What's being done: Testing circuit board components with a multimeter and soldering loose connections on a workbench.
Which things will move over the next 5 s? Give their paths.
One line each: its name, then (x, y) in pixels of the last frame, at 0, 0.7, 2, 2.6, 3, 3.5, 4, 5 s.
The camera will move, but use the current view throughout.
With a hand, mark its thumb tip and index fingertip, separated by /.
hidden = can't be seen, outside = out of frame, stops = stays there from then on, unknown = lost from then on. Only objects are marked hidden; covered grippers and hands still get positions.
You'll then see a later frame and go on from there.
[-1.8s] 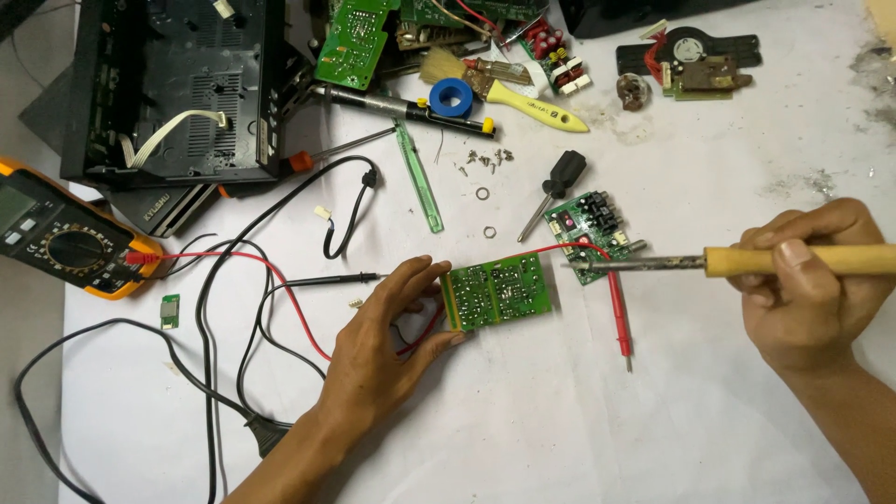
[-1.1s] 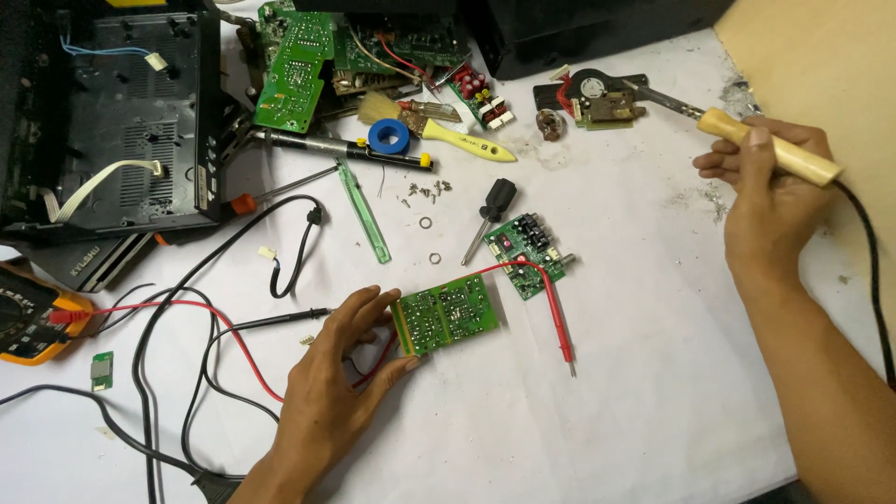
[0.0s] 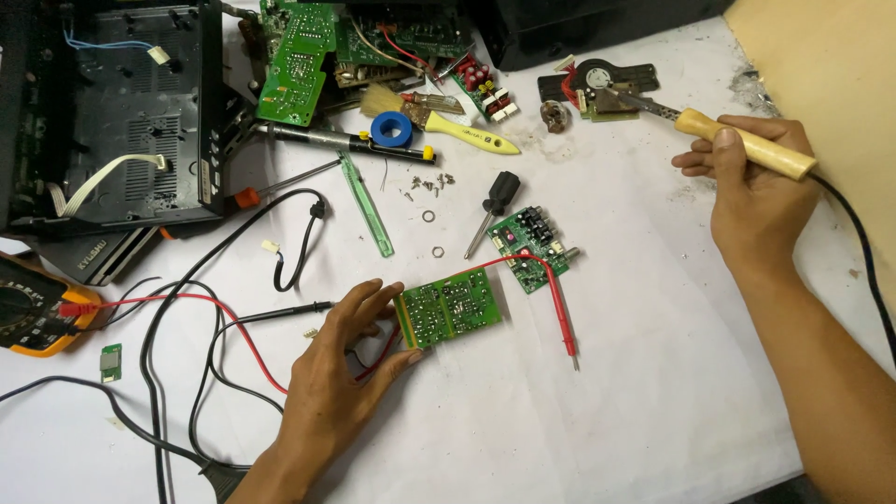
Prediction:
wooden-handled soldering iron: (707, 127) (721, 137) (709, 177) (726, 155) (724, 127) (708, 129) (714, 135) (714, 173)
right hand: (730, 127)/(731, 127) (756, 134)/(759, 137) (764, 153)/(732, 183) (783, 135)/(767, 155) (742, 133)/(758, 128) (725, 134)/(738, 130) (731, 137)/(750, 134) (752, 161)/(744, 173)

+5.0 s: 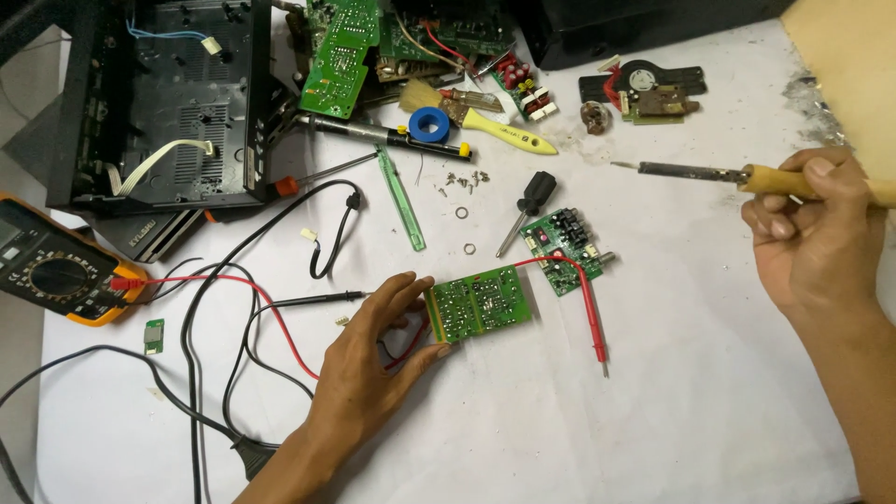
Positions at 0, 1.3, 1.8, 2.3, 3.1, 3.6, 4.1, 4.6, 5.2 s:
wooden-handled soldering iron: (766, 179) (774, 122) (800, 148) (766, 200) (651, 278) (658, 302) (656, 291) (651, 294) (651, 299)
right hand: (810, 167)/(799, 180) (804, 117)/(805, 125) (853, 147)/(836, 152) (823, 167)/(790, 204) (680, 266)/(687, 266) (682, 286)/(686, 296) (681, 275)/(690, 277) (674, 276)/(683, 280) (672, 286)/(685, 287)

